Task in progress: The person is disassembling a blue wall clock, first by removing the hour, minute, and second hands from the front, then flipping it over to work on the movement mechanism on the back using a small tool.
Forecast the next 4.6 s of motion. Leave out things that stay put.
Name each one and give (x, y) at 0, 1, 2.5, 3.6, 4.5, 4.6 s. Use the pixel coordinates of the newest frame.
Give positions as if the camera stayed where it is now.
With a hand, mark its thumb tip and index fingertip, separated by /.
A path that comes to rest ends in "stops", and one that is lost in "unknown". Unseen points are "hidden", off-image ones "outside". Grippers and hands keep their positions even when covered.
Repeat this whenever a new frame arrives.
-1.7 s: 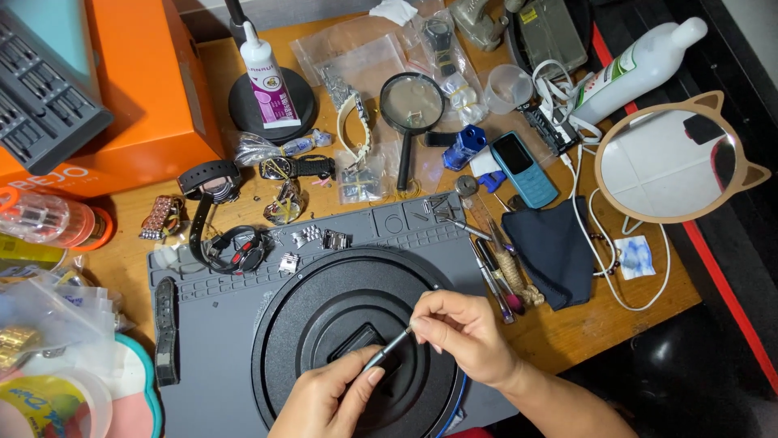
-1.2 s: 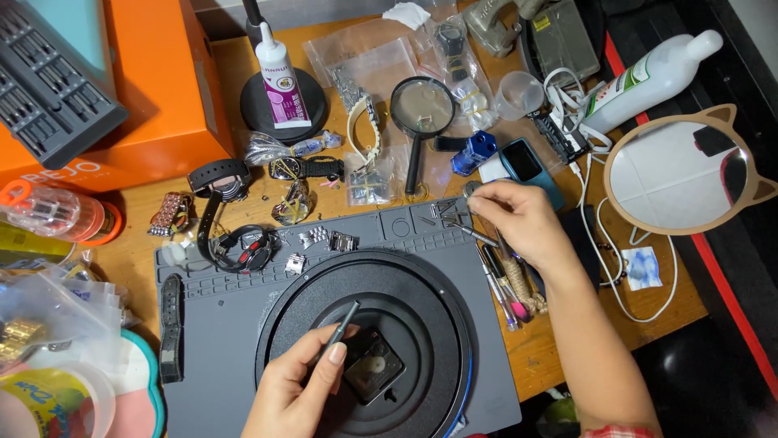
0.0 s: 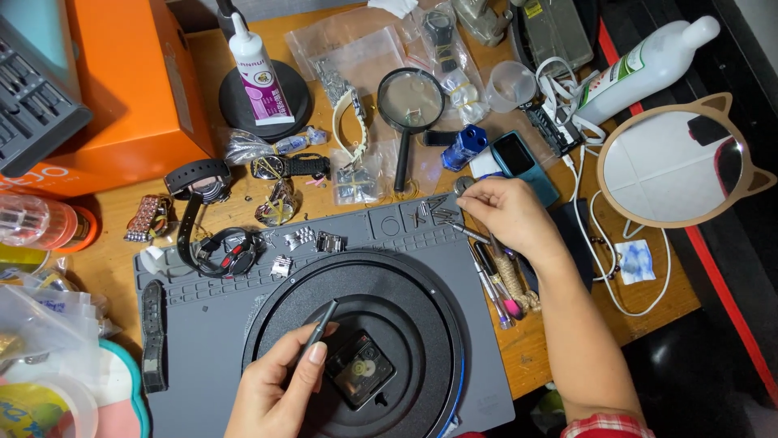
slim grey precision screwdriver: (316, 335) (315, 336) (337, 349) (294, 286) (249, 298) (246, 301)
left hand: (319, 350)/(336, 332) (320, 351)/(334, 329) (336, 366)/(347, 343) (195, 316)/(215, 301) (256, 308)/(266, 282) (256, 309)/(266, 283)
right hand: (459, 203)/(458, 204) (464, 216)/(465, 207) (373, 317)/(368, 305) (284, 285)/(289, 280) (237, 296)/(243, 292) (236, 301)/(238, 297)

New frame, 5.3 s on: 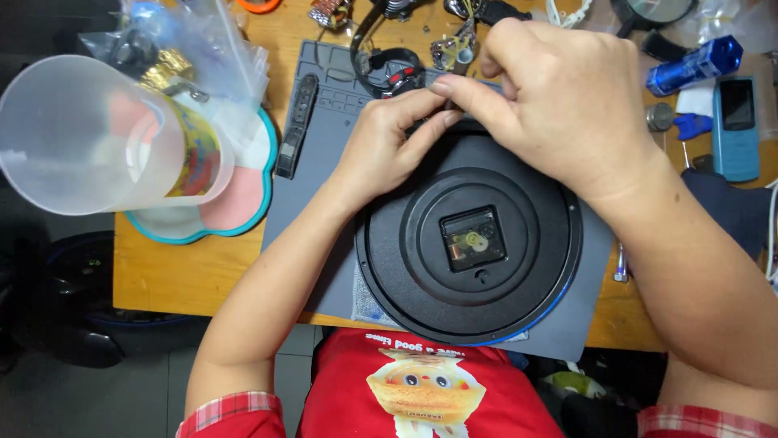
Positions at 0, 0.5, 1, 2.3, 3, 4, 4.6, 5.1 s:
slim grey precision screwdriver: (468, 88) (482, 83) (497, 78) hidden hidden hidden hidden hidden
left hand: (453, 118)/(462, 110) (457, 116)/(461, 113) (457, 121)/(466, 104) (458, 117)/(461, 108) (458, 117)/(459, 113) (450, 126)/(453, 123) (450, 125)/(456, 128) (451, 121)/(460, 113)
right hand: (443, 79)/(502, 73) (456, 68)/(510, 82) (466, 100)/(536, 81) (465, 102)/(469, 85) (466, 95)/(465, 84) (452, 94)/(473, 70) (461, 107)/(472, 83) (461, 111)/(462, 86)

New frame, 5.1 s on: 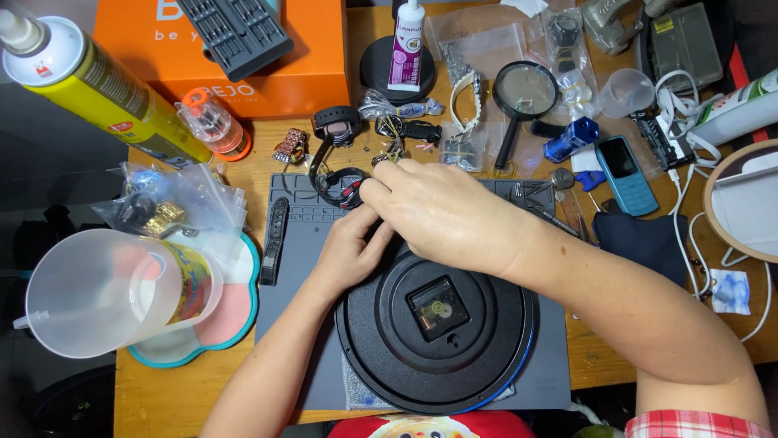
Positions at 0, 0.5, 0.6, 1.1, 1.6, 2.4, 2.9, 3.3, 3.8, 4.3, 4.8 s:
slim grey precision screwdriver: hidden hidden hidden hidden hidden (387, 210) (393, 206) (558, 188) (568, 192) (588, 193) (626, 366)
left hand: (393, 221)/(398, 213) (394, 220)/(397, 214) (394, 221)/(400, 216) (394, 219)/(398, 216) (396, 220)/(398, 217) (397, 217)/(403, 210) (388, 212)/(396, 192) (421, 217)/(430, 206) (475, 197)/(478, 184) (484, 196)/(487, 184) (371, 254)/(365, 254)
right hand: (391, 218)/(388, 201) (384, 213)/(392, 200) (389, 216)/(391, 200) (389, 216)/(391, 203) (388, 213)/(393, 205) (390, 201)/(395, 199) (408, 195)/(409, 193) (576, 186)/(577, 180) (573, 191)/(575, 190) (605, 188)/(607, 187) (655, 319)/(647, 338)

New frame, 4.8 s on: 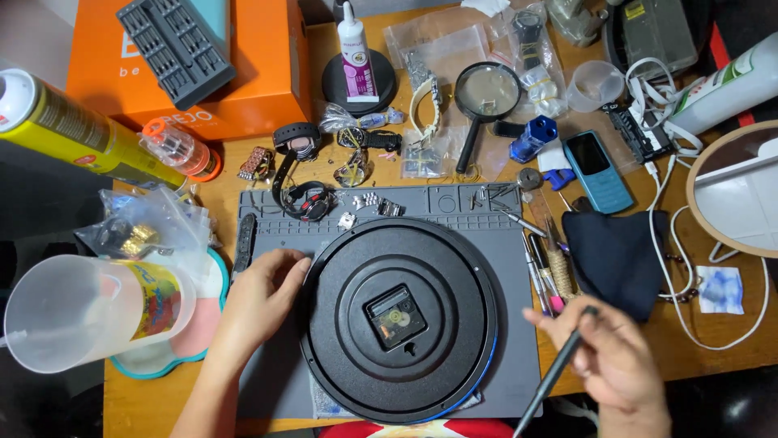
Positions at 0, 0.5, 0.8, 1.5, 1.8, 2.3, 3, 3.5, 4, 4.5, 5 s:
round wall clock with black back and blue rim: (399, 320) (398, 318) (395, 344) (374, 337) (396, 339) (401, 334) (384, 337) (382, 336) (386, 331) stops
slim grey precision screwdriver: (556, 369) (477, 394) (469, 396) (393, 288) (429, 293) (446, 274) (348, 214) (350, 220) (359, 226) (362, 224) (372, 227)
left hand: (308, 263)/(309, 263) (320, 294)/(307, 276) (302, 313)/(306, 294) (338, 433)/(343, 388) (342, 425)/(349, 384) (320, 384)/(300, 418) (344, 234)/(367, 220) (353, 238)/(368, 223) (356, 236)/(366, 222) (365, 236)/(366, 226) (371, 239)/(371, 227)
right hand: (585, 320)/(578, 340) (508, 356)/(497, 369) (504, 359)/(492, 374) (361, 243)/(378, 256) (406, 248)/(418, 263) (438, 225)/(441, 240) (333, 208)/(350, 208) (330, 217)/(339, 212) (428, 190)/(426, 186) (431, 193)/(436, 204) (426, 432)/(423, 428)

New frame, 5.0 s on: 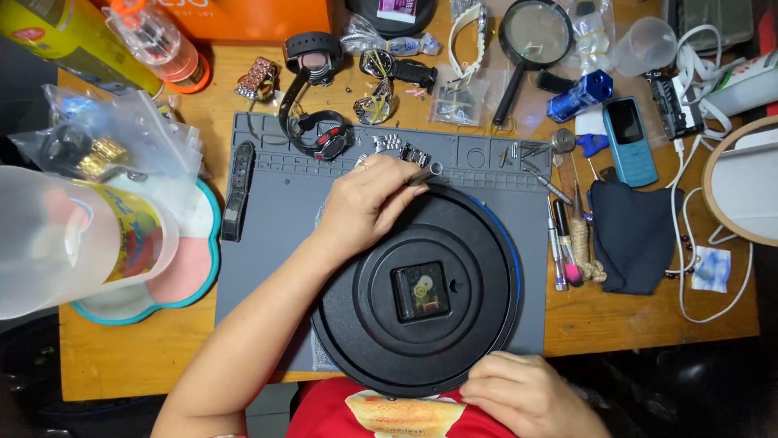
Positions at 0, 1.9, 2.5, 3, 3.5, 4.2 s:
slim grey precision screwdriver: (424, 175) (431, 161) (419, 160) (408, 159) stops
left hand: (423, 189)/(422, 175) (413, 174)/(429, 165) (403, 177)/(414, 162) (406, 181)/(414, 164) (408, 181)/(407, 185) (406, 182)/(415, 168)

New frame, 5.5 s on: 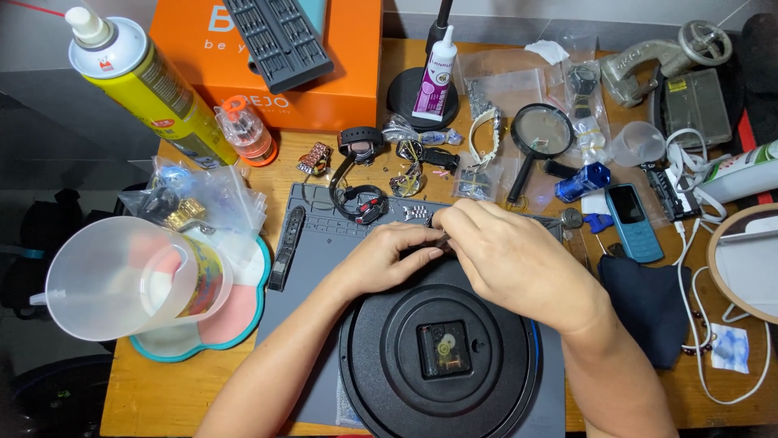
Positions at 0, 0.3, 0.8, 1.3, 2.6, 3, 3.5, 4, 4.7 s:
round wall clock with black back and blue rim: (439, 348) (441, 348) (440, 348) (441, 349) (438, 345) (448, 342) (451, 341) stops
right hand: (445, 245)/(455, 236) (444, 240)/(453, 229) (439, 240)/(449, 238) (445, 234)/(462, 237) (430, 237)/(440, 223) (435, 237)/(443, 224) (429, 236)/(449, 219) (451, 235)/(451, 222) (440, 232)/(461, 236)

